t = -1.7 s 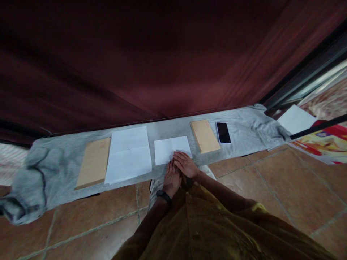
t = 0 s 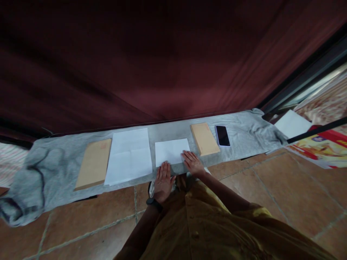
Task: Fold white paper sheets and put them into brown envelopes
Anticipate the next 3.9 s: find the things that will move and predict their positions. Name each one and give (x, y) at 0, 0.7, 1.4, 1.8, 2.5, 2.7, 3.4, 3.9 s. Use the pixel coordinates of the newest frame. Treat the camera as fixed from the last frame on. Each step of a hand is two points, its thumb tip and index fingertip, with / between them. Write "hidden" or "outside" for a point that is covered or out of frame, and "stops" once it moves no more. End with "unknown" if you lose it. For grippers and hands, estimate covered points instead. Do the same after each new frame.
left hand: (174, 176)/(170, 164) (171, 176)/(164, 165) (171, 176)/(167, 164) (170, 176)/(168, 164) (175, 176)/(175, 163) (174, 176)/(172, 164) (172, 177)/(168, 165) (166, 171)/(164, 164)
right hand: (185, 162)/(181, 155) (191, 167)/(188, 158) (190, 170)/(188, 160) (178, 174)/(176, 164) (179, 173)/(176, 164) (183, 171)/(179, 163) (191, 170)/(188, 161) (192, 169)/(189, 160)

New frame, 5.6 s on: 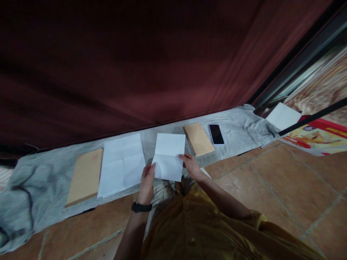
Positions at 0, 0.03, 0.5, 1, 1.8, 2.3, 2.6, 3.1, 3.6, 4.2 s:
left hand: (155, 165)/(154, 165) (155, 165)/(154, 165) (159, 170)/(157, 169) (159, 171)/(156, 170) (156, 172)/(155, 167) (176, 170)/(177, 161) (165, 175)/(165, 165) (166, 179)/(170, 167) (159, 177)/(162, 166) (160, 169)/(157, 162)
right hand: (179, 156)/(176, 158) (178, 156)/(176, 158) (177, 154)/(176, 151) (185, 168)/(178, 160) (184, 169)/(177, 162) (185, 169)/(177, 162) (185, 169)/(177, 162) (186, 169)/(177, 163) (185, 167)/(180, 162) (183, 159)/(181, 158)

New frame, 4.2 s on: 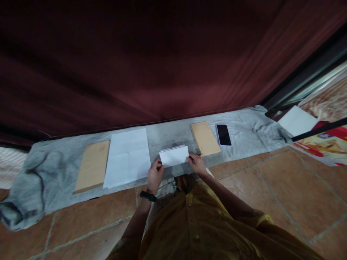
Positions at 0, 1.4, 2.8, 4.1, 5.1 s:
left hand: (164, 166)/(162, 158) (163, 164)/(161, 158) (164, 163)/(162, 159) (185, 175)/(183, 162) (183, 176)/(183, 163)
right hand: (188, 158)/(185, 156) (187, 157)/(187, 150) (186, 158)/(185, 152) (186, 158)/(185, 152) (183, 170)/(180, 161)

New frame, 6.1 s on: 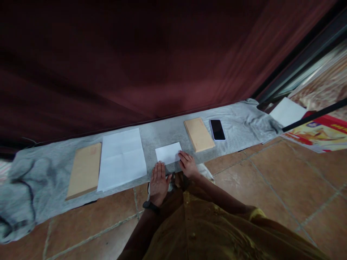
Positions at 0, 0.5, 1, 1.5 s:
right hand: (180, 162)/(177, 154) (180, 149)/(179, 149) (180, 145)/(181, 145) unknown

